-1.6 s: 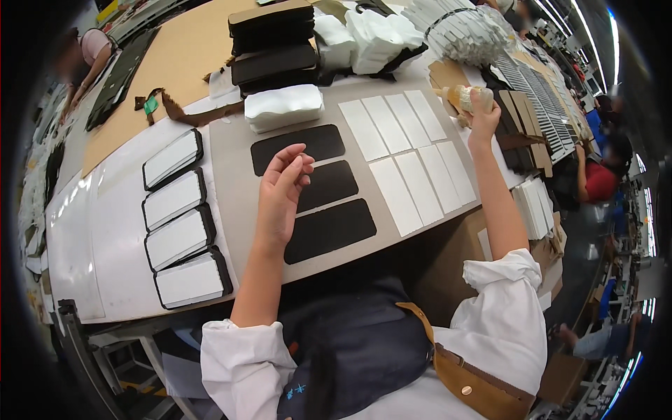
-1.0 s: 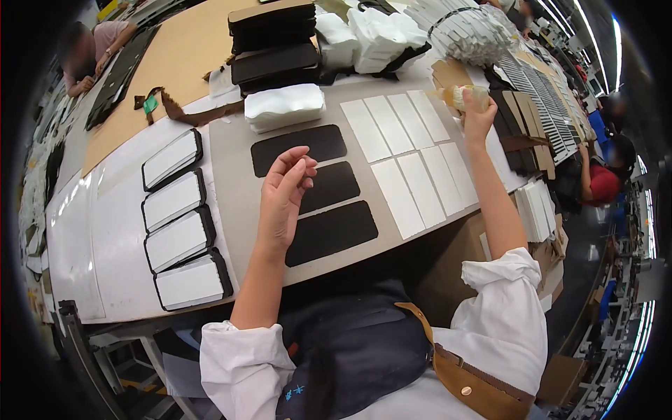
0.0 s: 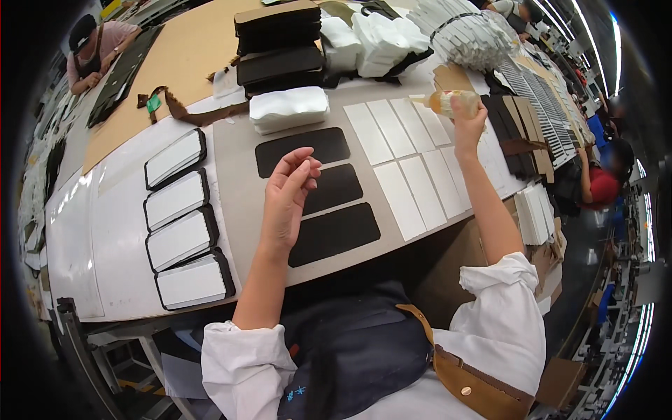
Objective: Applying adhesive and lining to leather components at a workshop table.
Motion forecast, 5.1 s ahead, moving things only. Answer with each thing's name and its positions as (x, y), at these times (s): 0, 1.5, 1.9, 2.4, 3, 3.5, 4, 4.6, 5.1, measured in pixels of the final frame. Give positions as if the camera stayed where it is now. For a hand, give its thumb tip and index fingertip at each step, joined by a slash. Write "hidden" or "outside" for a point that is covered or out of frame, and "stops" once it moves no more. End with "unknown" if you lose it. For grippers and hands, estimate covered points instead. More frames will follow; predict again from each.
translucent squeeze bottle of amber glue: (453, 104) (413, 101) (398, 102) (454, 165) (438, 176) (482, 156) (494, 160) (435, 212) (433, 217)
right hand: (452, 97)/(471, 100) (415, 95)/(433, 92) (408, 93)/(414, 92) (469, 162)/(470, 152) (444, 178)/(465, 168) (504, 160)/(482, 147) (517, 167)/(498, 154) (440, 218)/(463, 198) (432, 224)/(463, 204)

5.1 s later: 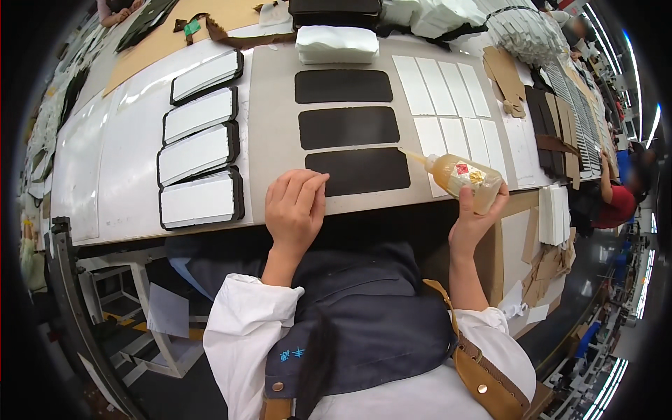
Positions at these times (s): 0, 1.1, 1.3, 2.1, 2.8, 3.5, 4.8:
translucent squeeze bottle of amber glue: (464, 180) (399, 178) (388, 164) (383, 111) (450, 120) (471, 127) (470, 221)
left hand: (320, 183)/(323, 177) (304, 200)/(305, 193) (306, 200)/(308, 194) (311, 205)/(316, 203) (295, 208)/(296, 207) (291, 205)/(297, 204) (290, 201)/(299, 198)
right hand: (463, 186)/(495, 176) (387, 192)/(441, 160) (384, 177)/(432, 134) (388, 116)/(399, 75) (475, 115)/(449, 97) (484, 124)/(490, 105) (472, 231)/(502, 214)

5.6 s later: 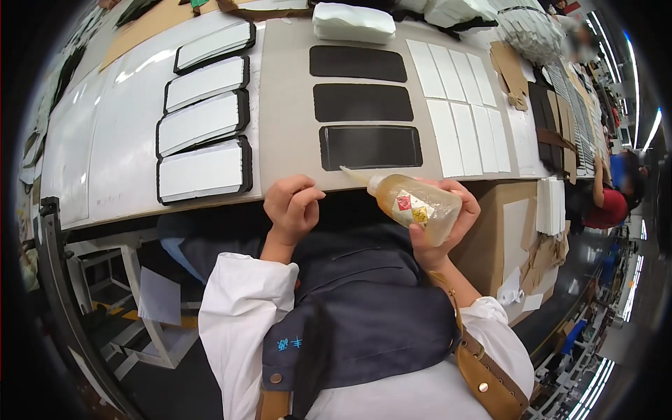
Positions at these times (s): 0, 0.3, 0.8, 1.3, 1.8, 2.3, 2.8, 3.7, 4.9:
translucent squeeze bottle of amber glue: (416, 206) (447, 157) (469, 114) (464, 117) (433, 108) (395, 93) (394, 45) (394, 69) (470, 82)
left hand: (311, 188)/(317, 192) (316, 188)/(319, 194) (319, 194)/(327, 200) (317, 196)/(328, 200) (320, 197)/(331, 202) (325, 198)/(332, 201) (326, 197)/(332, 200) (325, 198)/(331, 200) (318, 195)/(328, 200)
right hand: (404, 226)/(458, 191) (470, 169)/(475, 140) (478, 112)/(493, 111) (473, 116)/(489, 113) (438, 106)/(462, 99) (395, 92)/(429, 75) (404, 41)/(407, 15) (405, 64)/(399, 37) (486, 72)/(482, 61)

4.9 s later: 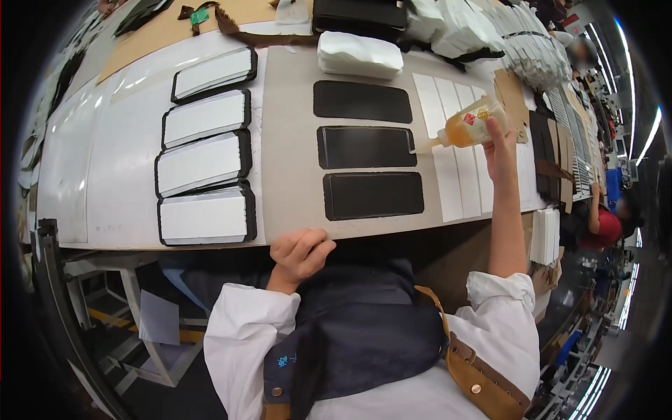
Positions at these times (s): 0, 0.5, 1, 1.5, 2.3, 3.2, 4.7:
translucent squeeze bottle of amber glue: (475, 124) (487, 172) (472, 200) (446, 203) (466, 124) (515, 126) (548, 186)
right hand: (493, 116)/(488, 100) (505, 175)/(497, 159) (474, 208)/(501, 197) (439, 215)/(480, 194) (493, 130)/(478, 112) (537, 136)/(516, 124) (373, 36)/(373, 31)

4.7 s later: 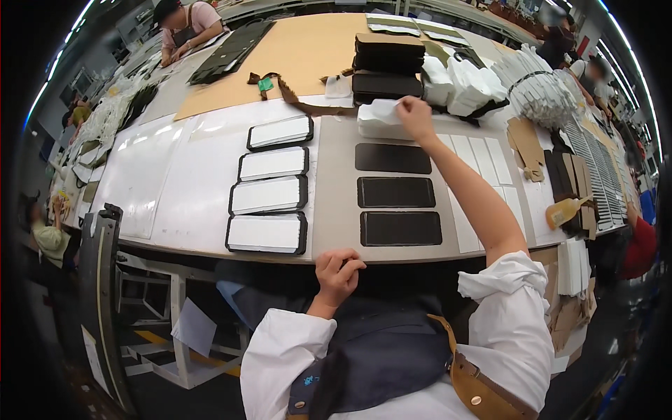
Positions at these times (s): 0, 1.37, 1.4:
thin white lining sheet: (384, 112) (405, 226) (406, 227)
left hand: (355, 261)/(362, 265) (375, 231)/(372, 231) (375, 230)/(372, 232)
right hand: (403, 105)/(404, 101) (442, 228)/(446, 230) (442, 228)/(447, 231)

